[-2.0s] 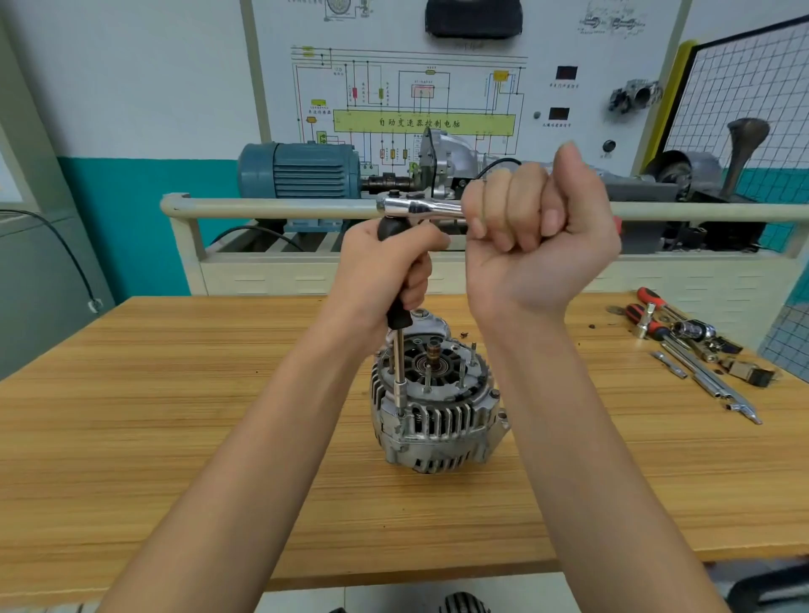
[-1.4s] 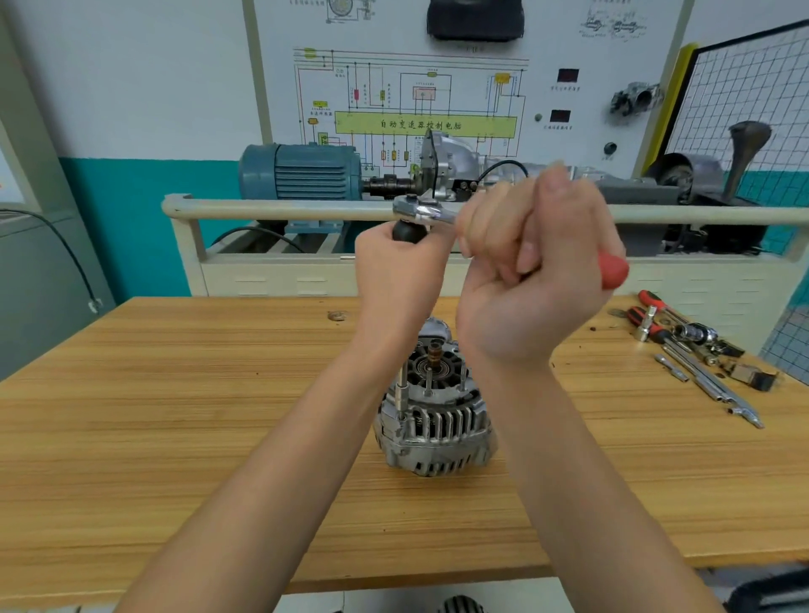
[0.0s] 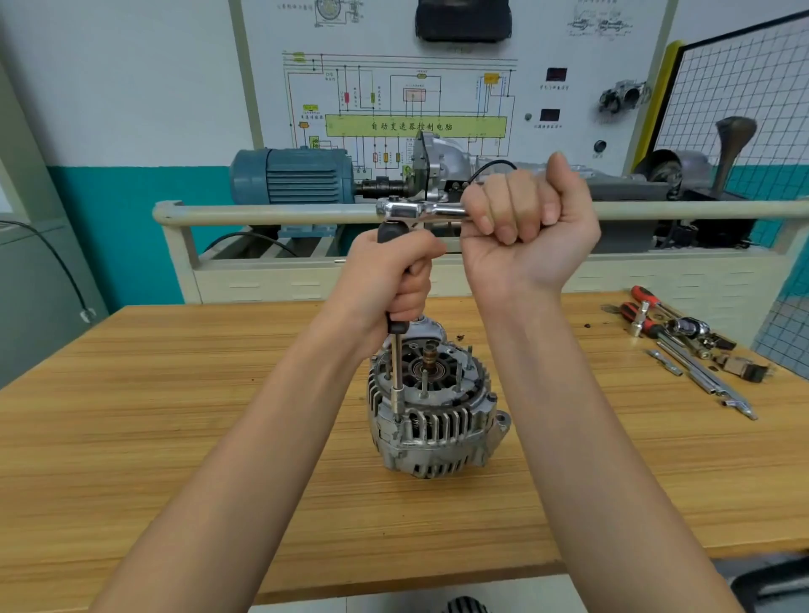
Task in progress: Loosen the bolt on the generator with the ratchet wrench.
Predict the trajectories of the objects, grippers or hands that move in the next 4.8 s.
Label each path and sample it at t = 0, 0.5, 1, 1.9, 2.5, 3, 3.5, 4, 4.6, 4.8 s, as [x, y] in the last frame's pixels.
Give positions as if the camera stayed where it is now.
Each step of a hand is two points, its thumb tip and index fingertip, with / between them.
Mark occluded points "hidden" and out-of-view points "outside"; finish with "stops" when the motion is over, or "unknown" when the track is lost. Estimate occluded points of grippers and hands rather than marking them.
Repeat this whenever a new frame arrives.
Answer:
red-handled ratchet wrench: [455, 211] [447, 213] [446, 215] [442, 225] [456, 217] [456, 214] [426, 224] [444, 212] [452, 214] [464, 213]
left hand: [442, 253]/[404, 270] [445, 258]/[408, 274] [439, 247]/[411, 259] [441, 250]/[420, 263] [437, 247]/[405, 258] [457, 265]/[414, 280] [424, 245]/[413, 257] [442, 253]/[390, 271] [449, 258]/[414, 280] [456, 252]/[414, 274]
right hand: [541, 155]/[551, 223] [528, 149]/[542, 229] [505, 169]/[524, 238] [496, 183]/[515, 267] [529, 159]/[538, 245] [537, 157]/[553, 221] [484, 188]/[508, 273] [526, 150]/[544, 227] [538, 159]/[551, 226] [546, 166]/[559, 227]

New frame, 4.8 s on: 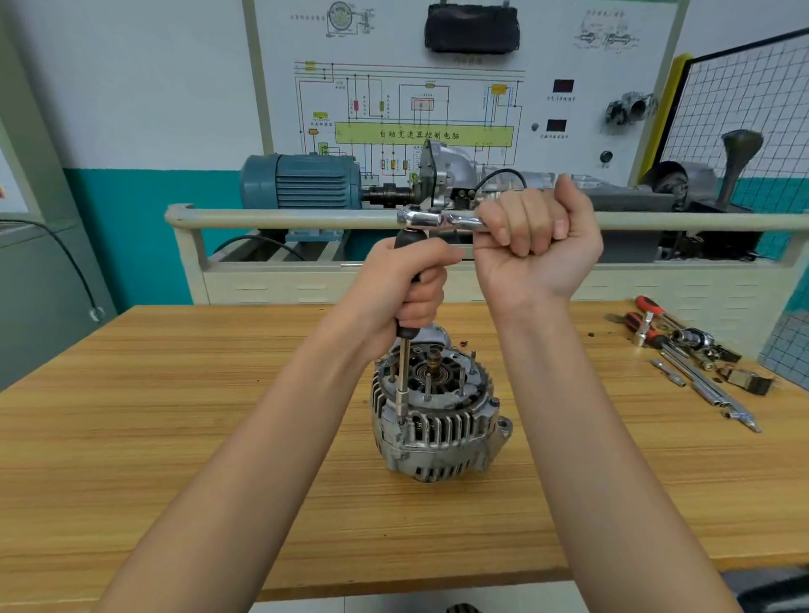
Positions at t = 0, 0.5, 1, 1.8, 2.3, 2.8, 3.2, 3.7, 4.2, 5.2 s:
red-handled ratchet wrench: [470, 221] [452, 225] [465, 224] [462, 221] [456, 220] [453, 232] [458, 220] [455, 228] [464, 222] [427, 231]
left hand: [462, 258]/[420, 279] [437, 260]/[406, 268] [441, 256]/[414, 270] [440, 249]/[412, 267] [451, 264]/[410, 281] [443, 256]/[414, 268] [461, 267]/[412, 286] [440, 264]/[410, 271] [444, 257]/[410, 272] [428, 250]/[418, 267]
right hand: [550, 177]/[562, 237] [527, 179]/[548, 263] [541, 170]/[555, 251] [545, 169]/[556, 236] [536, 165]/[549, 232] [526, 196]/[540, 276] [535, 171]/[549, 231] [531, 181]/[546, 263] [544, 169]/[555, 241] [482, 203]/[505, 282]

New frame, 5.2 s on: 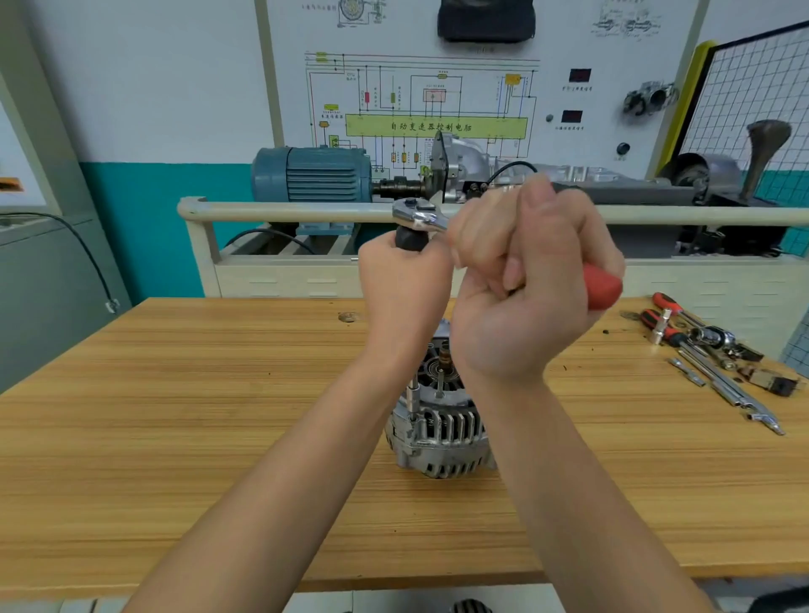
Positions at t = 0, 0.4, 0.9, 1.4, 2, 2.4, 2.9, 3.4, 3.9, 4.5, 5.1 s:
red-handled ratchet wrench: [445, 222] [480, 215] [469, 219] [492, 217] [486, 213] [459, 217] [481, 211] [472, 212] [476, 218] [497, 219] [480, 212]
left hand: [443, 244]/[433, 261] [480, 252]/[431, 276] [448, 248]/[425, 258] [469, 249]/[431, 264] [482, 261]/[441, 280] [444, 243]/[417, 257] [475, 255]/[425, 273] [457, 261]/[425, 262] [458, 254]/[427, 261] [485, 264]/[435, 279] [475, 263]/[432, 276]
right hand: [504, 194]/[527, 277] [566, 164]/[577, 229] [552, 171]/[572, 257] [579, 166]/[588, 243] [567, 164]/[582, 228] [516, 171]/[539, 242] [562, 162]/[577, 223] [550, 149]/[577, 236] [554, 170]/[572, 251] [582, 176]/[593, 239] [567, 153]/[581, 222]

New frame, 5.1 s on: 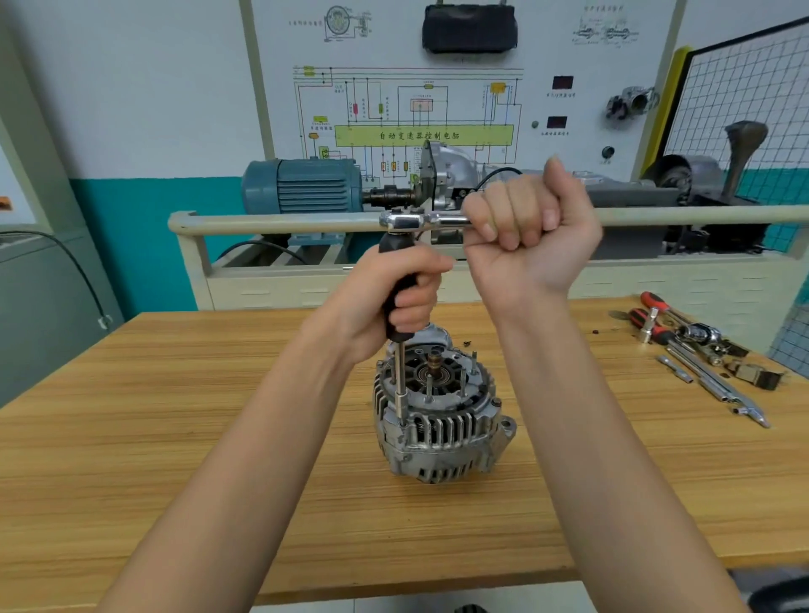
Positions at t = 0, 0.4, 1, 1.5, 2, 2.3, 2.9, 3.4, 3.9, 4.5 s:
red-handled ratchet wrench: [458, 221] [440, 225] [454, 219] [442, 219] [434, 225] [449, 221] [432, 226] [446, 226] stops
left hand: [456, 270]/[414, 284] [431, 254]/[402, 270] [453, 265]/[404, 280] [440, 264]/[402, 279] [429, 257]/[406, 272] [446, 261]/[409, 282] [430, 258]/[407, 273] [446, 261]/[405, 281] [445, 254]/[412, 276] [447, 257]/[411, 273]
right hand: [537, 163]/[552, 228] [502, 171]/[521, 246] [534, 166]/[548, 231] [510, 151]/[532, 232] [497, 176]/[523, 246] [527, 160]/[541, 231] [493, 176]/[519, 257] [509, 171]/[519, 250] [534, 164]/[548, 228] [522, 164]/[540, 248]

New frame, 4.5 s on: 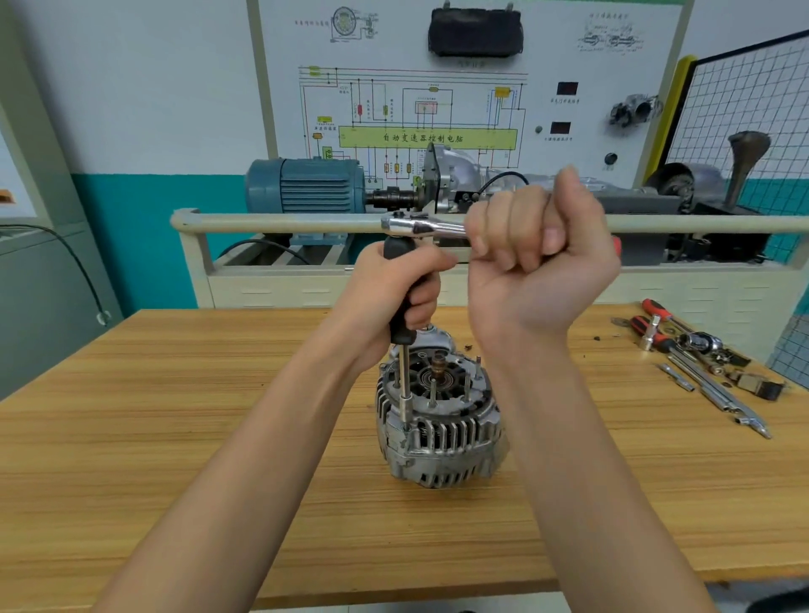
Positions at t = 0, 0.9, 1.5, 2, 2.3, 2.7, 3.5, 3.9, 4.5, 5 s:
red-handled ratchet wrench: [460, 230] [480, 230] [454, 228] [467, 229] [465, 233] [472, 229] [467, 228] [457, 227] [461, 234] [471, 227]
left hand: [455, 261]/[419, 277] [474, 283]/[432, 296] [456, 263]/[416, 285] [456, 266]/[407, 288] [463, 279]/[417, 290] [462, 269]/[414, 292] [449, 268]/[412, 290] [456, 274]/[419, 293] [435, 258]/[413, 269] [461, 268]/[417, 287]
right hand: [537, 170]/[554, 255] [563, 180]/[575, 243] [520, 176]/[539, 256] [538, 174]/[552, 256] [529, 180]/[555, 270] [559, 177]/[571, 244] [549, 175]/[565, 249] [537, 166]/[555, 246] [533, 188]/[555, 272] [554, 179]/[569, 240]

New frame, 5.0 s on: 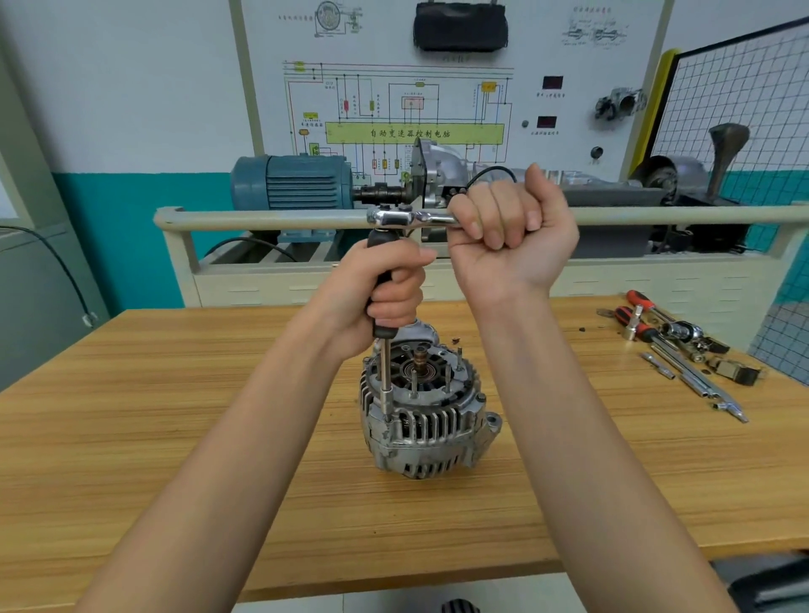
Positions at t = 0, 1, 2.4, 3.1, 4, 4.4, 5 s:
red-handled ratchet wrench: [444, 219] [428, 220] [434, 218] [433, 217] [437, 220] [424, 219] [415, 223]
left hand: [436, 259]/[391, 279] [414, 248]/[385, 262] [417, 253]/[390, 265] [429, 254]/[384, 278] [413, 250]/[385, 260] [426, 259]/[387, 277] [413, 259]/[385, 269]
right hand: [524, 170]/[537, 230] [490, 169]/[512, 251] [507, 161]/[522, 235] [509, 164]/[525, 225] [511, 163]/[524, 238] [501, 153]/[520, 227] [484, 167]/[506, 254]

